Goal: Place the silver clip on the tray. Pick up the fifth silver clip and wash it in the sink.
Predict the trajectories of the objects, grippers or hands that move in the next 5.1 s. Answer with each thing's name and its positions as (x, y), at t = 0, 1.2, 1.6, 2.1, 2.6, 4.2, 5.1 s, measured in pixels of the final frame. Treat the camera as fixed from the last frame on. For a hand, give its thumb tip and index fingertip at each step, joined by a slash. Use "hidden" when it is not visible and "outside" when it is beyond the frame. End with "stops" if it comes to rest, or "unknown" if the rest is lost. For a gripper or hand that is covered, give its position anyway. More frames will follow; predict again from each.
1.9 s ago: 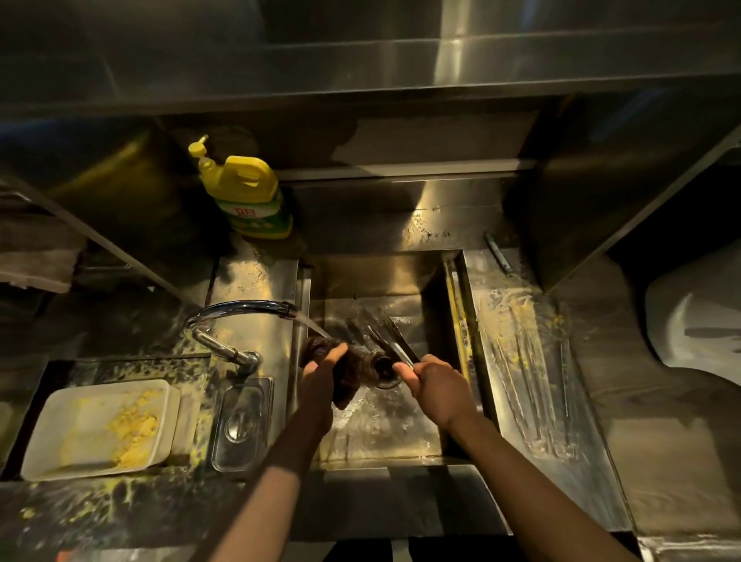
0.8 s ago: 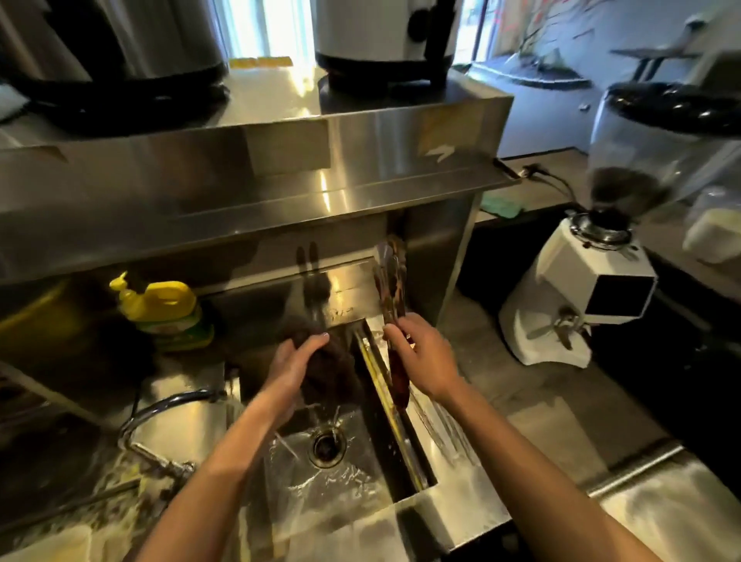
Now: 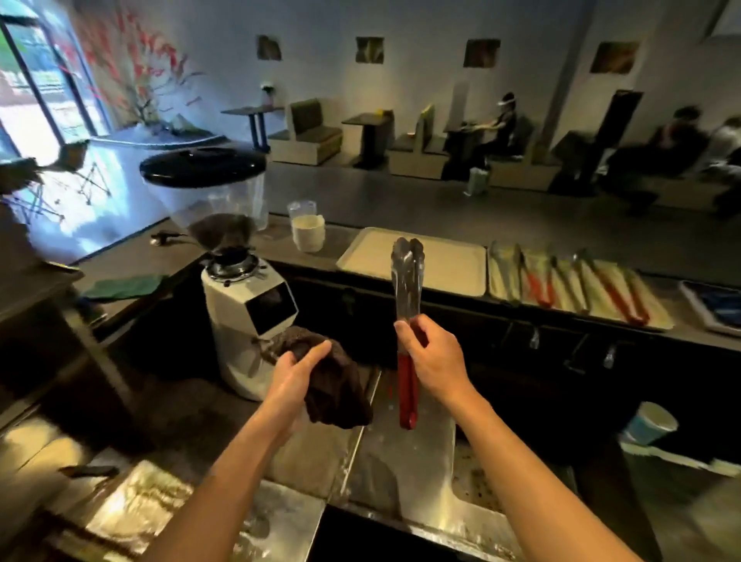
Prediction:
red-handled metal tongs: (408, 328) (465, 268) (462, 273) (462, 273) (462, 273) hidden hidden
clear plastic tongs: hidden hidden hidden hidden hidden (118, 558) outside
dark brown rag: (328, 377) (425, 285) (416, 295) (340, 354) (156, 518) outside outside
left hand: (328, 345)/(332, 349) (430, 271)/(426, 275) (420, 277)/(415, 281) (340, 328)/(335, 333) (141, 503)/(146, 497) outside outside
right hand: (398, 321)/(403, 338) (453, 247)/(462, 260) (450, 241)/(466, 234) (350, 290)/(355, 296) (168, 441)/(178, 443) outside outside

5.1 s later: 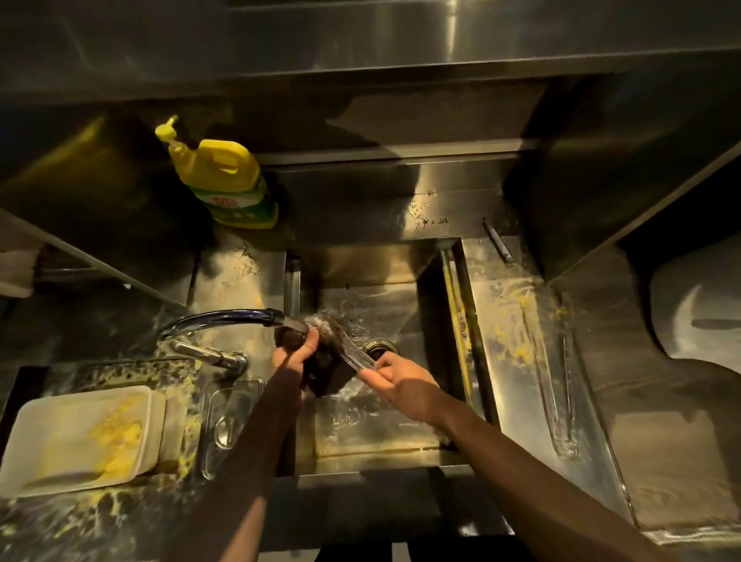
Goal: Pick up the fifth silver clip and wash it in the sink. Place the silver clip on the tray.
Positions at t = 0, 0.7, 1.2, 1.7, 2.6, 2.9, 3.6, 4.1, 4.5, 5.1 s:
clear plastic tongs: (366, 364) (350, 354) (363, 363) (365, 366) (362, 361) (372, 358) (371, 368) (406, 345) (426, 326) (458, 286)
dark brown rag: (321, 353) (309, 340) (312, 352) (320, 355) (326, 350) (324, 351) (328, 341) (319, 356) (346, 362) (364, 350)
left hand: (321, 331)/(317, 329) (306, 309)/(299, 322) (316, 321)/(310, 330) (298, 334)/(313, 334) (313, 314)/(328, 327) (309, 302)/(323, 322) (321, 319)/(323, 323) (321, 336)/(309, 337) (350, 340)/(347, 343) (372, 327)/(370, 323)
right hand: (359, 370)/(375, 380) (346, 360)/(372, 384) (357, 374)/(385, 388) (363, 382)/(380, 397) (355, 369)/(381, 388) (368, 368)/(395, 384) (359, 375)/(389, 394) (395, 358)/(422, 376) (410, 337)/(437, 364) (446, 317)/(446, 319)

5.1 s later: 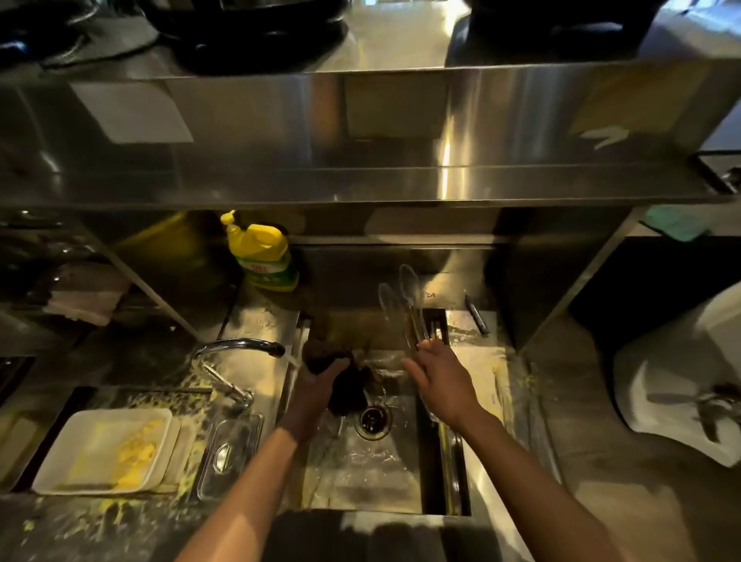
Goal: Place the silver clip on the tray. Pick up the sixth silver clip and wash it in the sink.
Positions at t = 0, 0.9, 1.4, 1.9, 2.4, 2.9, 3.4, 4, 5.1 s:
clear plastic tongs: (417, 336) (692, 467) outside hidden outside outside outside outside hidden
clear plastic tongs: (527, 417) (527, 417) (527, 417) (527, 417) (527, 417) (527, 417) (527, 417) (527, 417) (515, 427)
dark brown rag: (339, 377) (498, 420) outside outside outside outside outside (538, 468) (491, 434)
left hand: (347, 360)/(346, 356) (532, 405)/(528, 395) outside outside outside outside outside (559, 438)/(560, 438) (500, 437)/(517, 438)
right hand: (406, 359)/(410, 363) (644, 459)/(652, 474) outside unknown

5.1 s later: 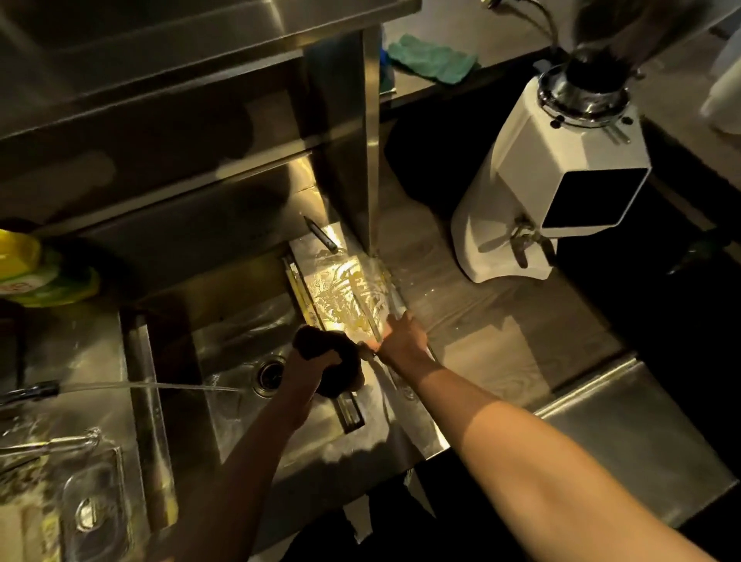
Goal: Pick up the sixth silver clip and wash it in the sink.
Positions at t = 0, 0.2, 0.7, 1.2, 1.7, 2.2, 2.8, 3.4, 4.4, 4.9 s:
clear plastic tongs: (386, 326) (382, 324) (270, 337) (190, 411) (202, 390) (188, 398) (209, 386) (231, 363) (173, 403) (178, 393)
dark brown rag: (332, 359) (317, 365) (167, 392) (130, 401) (137, 400) (126, 396) (149, 395) (127, 399) (147, 385) (181, 381)
left hand: (344, 356)/(355, 352) (324, 356)/(322, 347) (160, 384)/(179, 363) (117, 390)/(143, 390) (130, 372)/(132, 384) (113, 369)/(122, 379) (142, 363)/(138, 374) (106, 397)/(114, 394) (126, 358)/(154, 373) (170, 362)/(190, 373)
right hand: (364, 343)/(389, 318) (361, 346)/(384, 330) (265, 352)/(273, 365) (169, 419)/(199, 435) (186, 404)/(231, 407) (165, 409)/(211, 422) (192, 397)/(234, 404) (213, 376)/(254, 391) (151, 410)/(194, 415) (152, 383)/(183, 418)

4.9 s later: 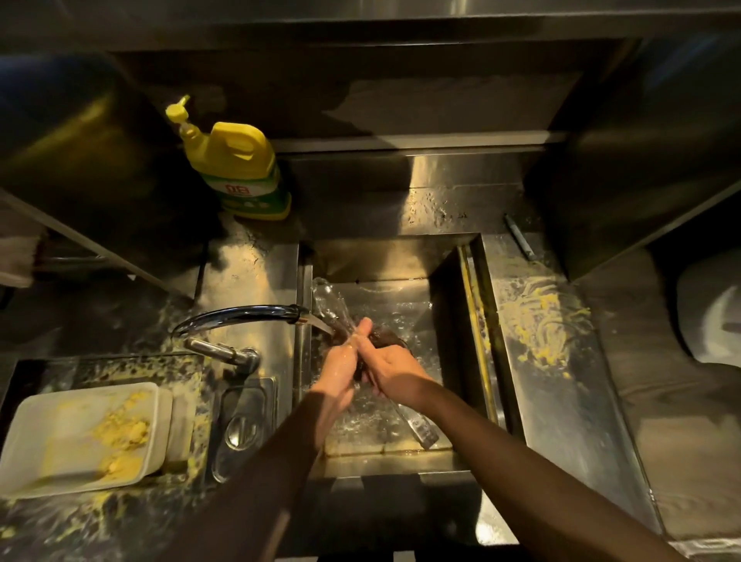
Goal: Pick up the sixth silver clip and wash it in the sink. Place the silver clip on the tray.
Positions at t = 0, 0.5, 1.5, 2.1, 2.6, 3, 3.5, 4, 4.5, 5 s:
clear plastic tongs: (368, 357) (361, 349) (424, 353) (446, 342) (513, 316) (662, 335) outside hidden hidden outside
dark brown rag: (373, 345) (377, 350) (349, 362) (376, 368) (440, 361) (546, 359) outside outside outside outside
left hand: (371, 322)/(379, 339) (369, 321)/(362, 344) (352, 337)/(349, 346) (377, 351)/(379, 352) (445, 334)/(430, 323) (561, 328)/(554, 321) outside outside outside outside
right hand: (356, 339)/(368, 385) (362, 345)/(375, 384) (417, 362)/(431, 368) (447, 355)/(456, 379) (520, 346)/(515, 356) (652, 379)/(633, 375) outside unknown

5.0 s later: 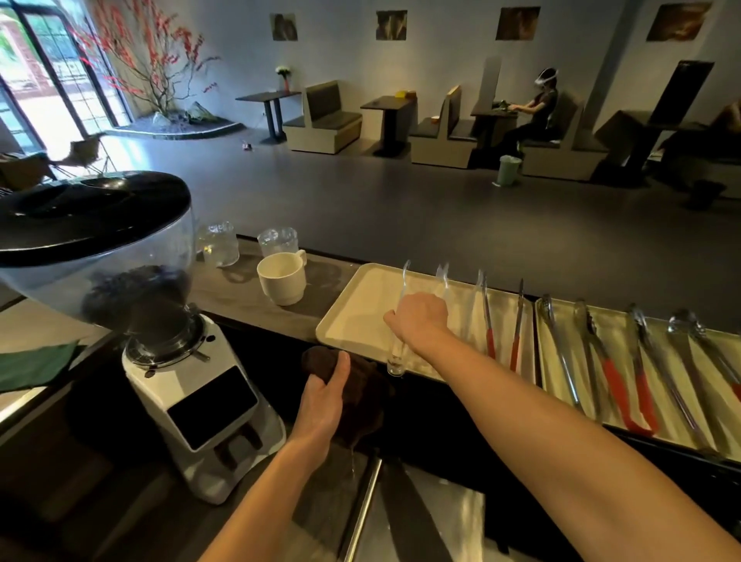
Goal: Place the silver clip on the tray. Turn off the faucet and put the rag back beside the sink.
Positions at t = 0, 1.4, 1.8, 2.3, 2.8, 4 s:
dark brown rag: (354, 392) outside hidden hidden hidden hidden
left hand: (343, 348)/(345, 365) outside unknown
right hand: (396, 307)/(411, 321) outside unknown

